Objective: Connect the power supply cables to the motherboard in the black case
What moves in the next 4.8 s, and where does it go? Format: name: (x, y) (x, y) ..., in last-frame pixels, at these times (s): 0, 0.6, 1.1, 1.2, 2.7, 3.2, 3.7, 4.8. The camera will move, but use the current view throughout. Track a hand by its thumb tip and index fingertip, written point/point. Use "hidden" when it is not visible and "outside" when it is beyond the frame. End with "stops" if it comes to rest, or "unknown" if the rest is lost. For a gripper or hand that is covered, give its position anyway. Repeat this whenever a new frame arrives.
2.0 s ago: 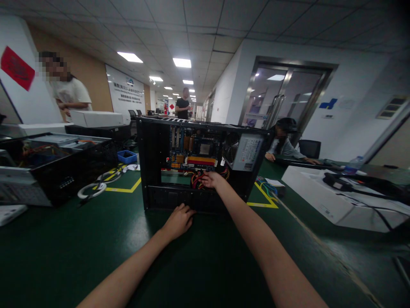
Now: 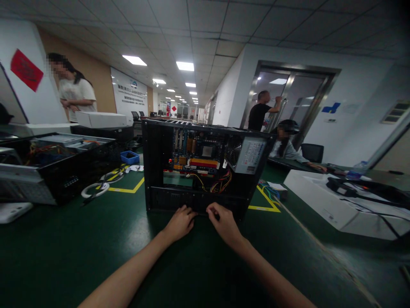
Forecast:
red, yellow and black power cable bundle: (217, 185) (217, 185) (217, 185) (217, 185) (218, 181) (218, 182) (217, 182) (205, 185)
right hand: (210, 211)/(207, 213) (202, 242)/(197, 243) (206, 214)/(200, 213) (210, 196)/(203, 195) (197, 197)/(194, 197) (198, 199)/(196, 200) (198, 201)/(195, 200) (207, 182)/(206, 181)

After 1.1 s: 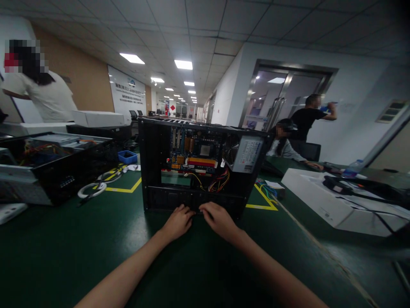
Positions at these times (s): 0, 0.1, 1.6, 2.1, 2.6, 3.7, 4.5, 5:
red, yellow and black power cable bundle: (215, 184) (215, 184) (216, 180) (216, 181) (216, 181) (204, 184) (200, 181) (199, 182)
right hand: (204, 213)/(198, 212) (207, 196)/(201, 194) (195, 196)/(192, 196) (196, 198)/(194, 200) (196, 200)/(193, 199) (205, 182)/(205, 180) (204, 173)/(206, 173) (204, 177)/(207, 174)

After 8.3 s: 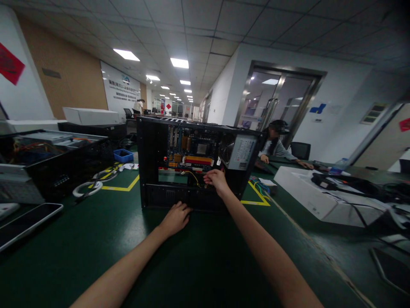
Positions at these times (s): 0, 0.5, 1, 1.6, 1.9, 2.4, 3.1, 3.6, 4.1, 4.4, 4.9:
red, yellow and black power cable bundle: (208, 182) (213, 181) (213, 181) (213, 181) (213, 177) (213, 179) (211, 178) (197, 182) stops
right hand: (207, 176)/(207, 174) (201, 232)/(198, 232) (201, 230)/(198, 231) (203, 176)/(201, 177) (194, 184)/(194, 186) (191, 192)/(190, 192) (193, 191)/(192, 193) (193, 180)/(196, 179) (201, 177)/(201, 176) stops

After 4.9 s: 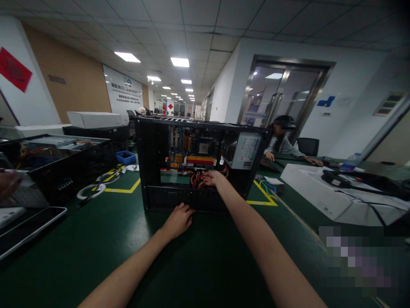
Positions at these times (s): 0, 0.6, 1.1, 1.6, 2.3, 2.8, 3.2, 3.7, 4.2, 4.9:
red, yellow and black power cable bundle: (198, 180) (198, 179) (198, 179) (198, 179) (198, 180) (197, 181) (203, 184) (214, 178) (218, 181) (218, 181)
right hand: (203, 173)/(204, 173) (203, 173)/(203, 172) (203, 172)/(203, 173) (202, 172)/(203, 173) (203, 172)/(203, 173) (198, 174)/(200, 176) (194, 180)/(197, 183) (199, 183)/(199, 185) (192, 232)/(188, 231) (191, 248)/(186, 248)

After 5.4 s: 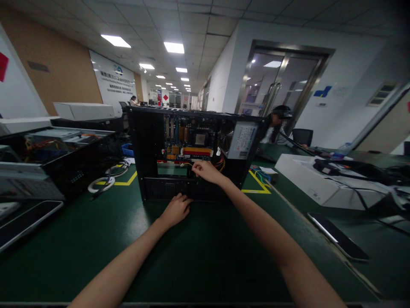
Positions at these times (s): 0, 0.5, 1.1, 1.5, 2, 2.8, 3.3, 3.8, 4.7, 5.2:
red, yellow and black power cable bundle: (217, 168) (212, 168) (212, 170) (212, 169) (209, 168) (196, 174) (194, 171) stops
right hand: (194, 171)/(192, 173) (191, 181)/(192, 181) (191, 184)/(192, 187) (193, 185)/(193, 187) (195, 181)/(194, 182) (199, 170)/(198, 169) (199, 168)/(199, 167) stops

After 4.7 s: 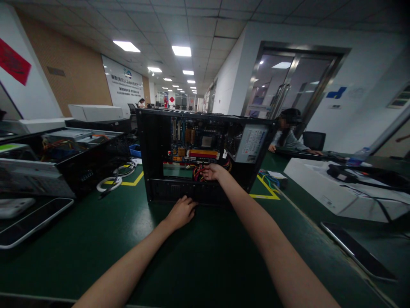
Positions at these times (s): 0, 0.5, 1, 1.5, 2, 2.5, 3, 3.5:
red, yellow and black power cable bundle: (199, 173) (199, 173) (199, 172) (199, 174) (215, 171) (217, 175) stops
right hand: (204, 168)/(203, 168) (204, 167)/(204, 168) (204, 167)/(204, 168) (201, 169)/(201, 171) (201, 180)/(202, 181) (208, 193)/(206, 194) (201, 228)/(198, 228) (201, 228)/(198, 228)

